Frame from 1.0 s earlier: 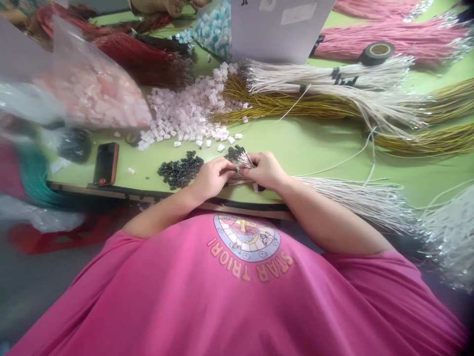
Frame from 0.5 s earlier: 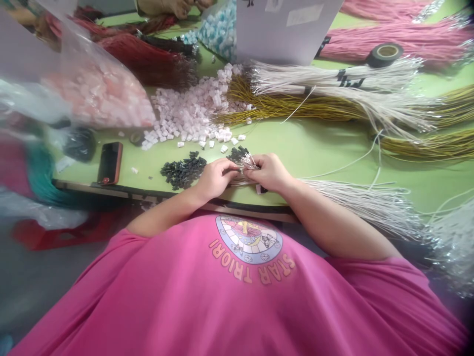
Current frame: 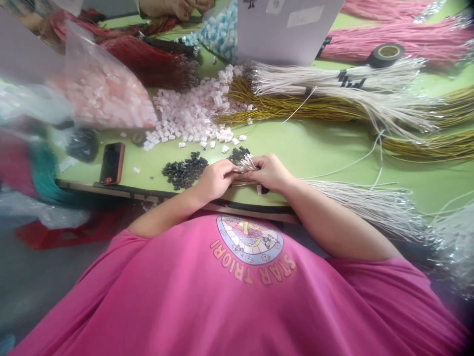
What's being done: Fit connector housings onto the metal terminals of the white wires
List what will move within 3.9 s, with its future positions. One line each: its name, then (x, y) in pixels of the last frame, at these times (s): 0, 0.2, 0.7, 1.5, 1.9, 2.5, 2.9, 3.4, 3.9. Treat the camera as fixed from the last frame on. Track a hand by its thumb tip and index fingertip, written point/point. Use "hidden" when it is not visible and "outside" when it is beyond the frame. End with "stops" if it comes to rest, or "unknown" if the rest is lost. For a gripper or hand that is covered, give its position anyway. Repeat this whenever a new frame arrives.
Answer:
small black connector housing: hidden hidden hidden hidden hidden hidden (197, 155) (216, 170) (235, 169)
left hand: (237, 174)/(240, 175) (235, 175)/(237, 175) (235, 173)/(236, 171) (239, 175)/(242, 174) (230, 174)/(231, 174) (193, 155)/(196, 151) (196, 158)/(197, 155) (217, 173)/(215, 171) (231, 172)/(234, 167)

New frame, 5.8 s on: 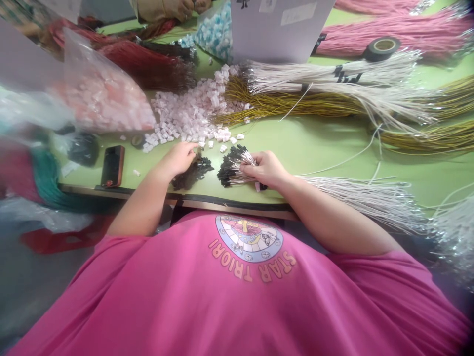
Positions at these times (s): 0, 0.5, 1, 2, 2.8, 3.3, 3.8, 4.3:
small black connector housing: (199, 149) (229, 161) (234, 165) hidden hidden hidden hidden hidden
left hand: (193, 154)/(199, 148) (229, 162)/(232, 163) (232, 165)/(235, 166) (202, 155)/(200, 152) (232, 168)/(235, 166) (235, 168)/(237, 167) (238, 168)/(240, 167) (189, 161)/(190, 158)
right hand: (243, 170)/(247, 174) (243, 168)/(250, 174) (241, 167)/(247, 173) (244, 169)/(246, 173) (242, 167)/(250, 173) (240, 167)/(245, 174) (240, 168)/(242, 173) (245, 168)/(241, 166)

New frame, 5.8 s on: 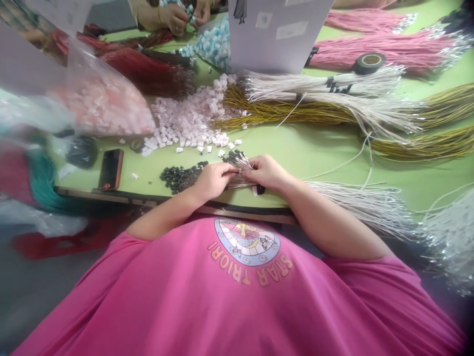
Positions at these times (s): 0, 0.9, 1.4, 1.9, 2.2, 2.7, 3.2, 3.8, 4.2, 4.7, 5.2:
small black connector housing: hidden hidden hidden hidden (201, 157) (225, 164) (231, 171) hidden hidden hidden hidden
left hand: (234, 174)/(240, 171) (237, 175)/(239, 172) (198, 161)/(200, 158) (199, 158)/(204, 158) (198, 158)/(200, 161) (228, 164)/(229, 167) (229, 172)/(232, 169) (200, 162)/(202, 158) (205, 164)/(206, 160) (231, 172)/(234, 170) (234, 173)/(234, 171)

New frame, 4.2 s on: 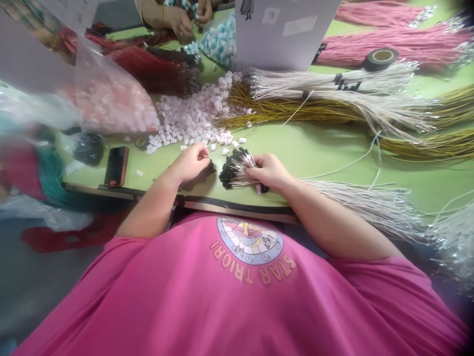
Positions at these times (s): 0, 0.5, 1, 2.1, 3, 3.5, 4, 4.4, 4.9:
left hand: (209, 162)/(210, 157) (235, 170)/(238, 168) (238, 171)/(238, 169) (239, 176)/(242, 174) (219, 172)/(220, 170) (230, 171)/(233, 167) (234, 173)/(236, 169) (224, 169)/(228, 164) (199, 169)/(199, 168)

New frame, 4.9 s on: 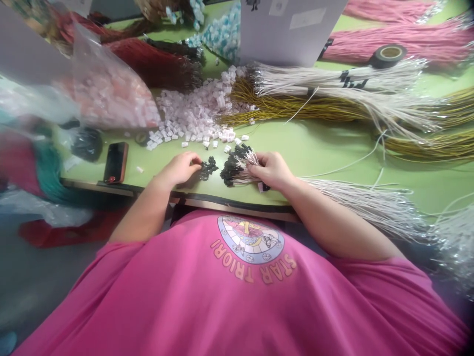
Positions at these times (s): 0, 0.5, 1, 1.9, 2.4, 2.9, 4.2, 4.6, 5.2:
small black connector housing: hidden hidden hidden hidden hidden hidden hidden (203, 158) (235, 169)
left hand: (201, 167)/(201, 165) (213, 160)/(215, 163) (237, 164)/(238, 167) (235, 167)/(237, 165) (234, 170)/(237, 166) (234, 169)/(236, 166) (224, 170)/(228, 167) (201, 158)/(202, 157) (235, 172)/(236, 171)

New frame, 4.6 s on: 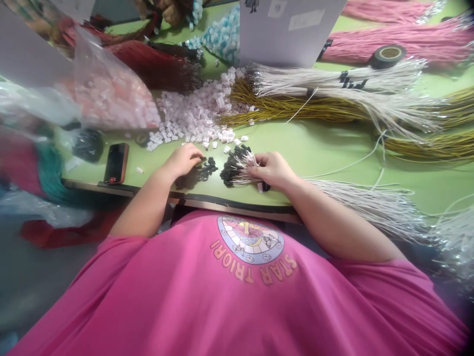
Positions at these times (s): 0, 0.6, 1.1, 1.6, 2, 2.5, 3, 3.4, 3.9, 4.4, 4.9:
small black connector housing: (203, 158) (234, 169) (234, 171) (238, 173) hidden hidden hidden hidden hidden hidden hidden
left hand: (200, 159)/(202, 158) (234, 172)/(235, 172) (232, 174)/(235, 176) (235, 179)/(236, 184) (207, 156)/(209, 154) (206, 154)/(209, 156) (208, 156)/(212, 149) (232, 173)/(233, 163) (233, 175)/(234, 165) (237, 174)/(236, 165) (225, 175)/(225, 168)
right hand: (249, 170)/(248, 173) (248, 170)/(252, 175) (247, 172)/(250, 177) (245, 175)/(247, 178) (244, 171)/(242, 171) (248, 171)/(249, 175) (244, 172)/(247, 174) (246, 174)/(250, 176) (250, 173)/(254, 177) (248, 171)/(258, 176) (245, 172)/(245, 171)

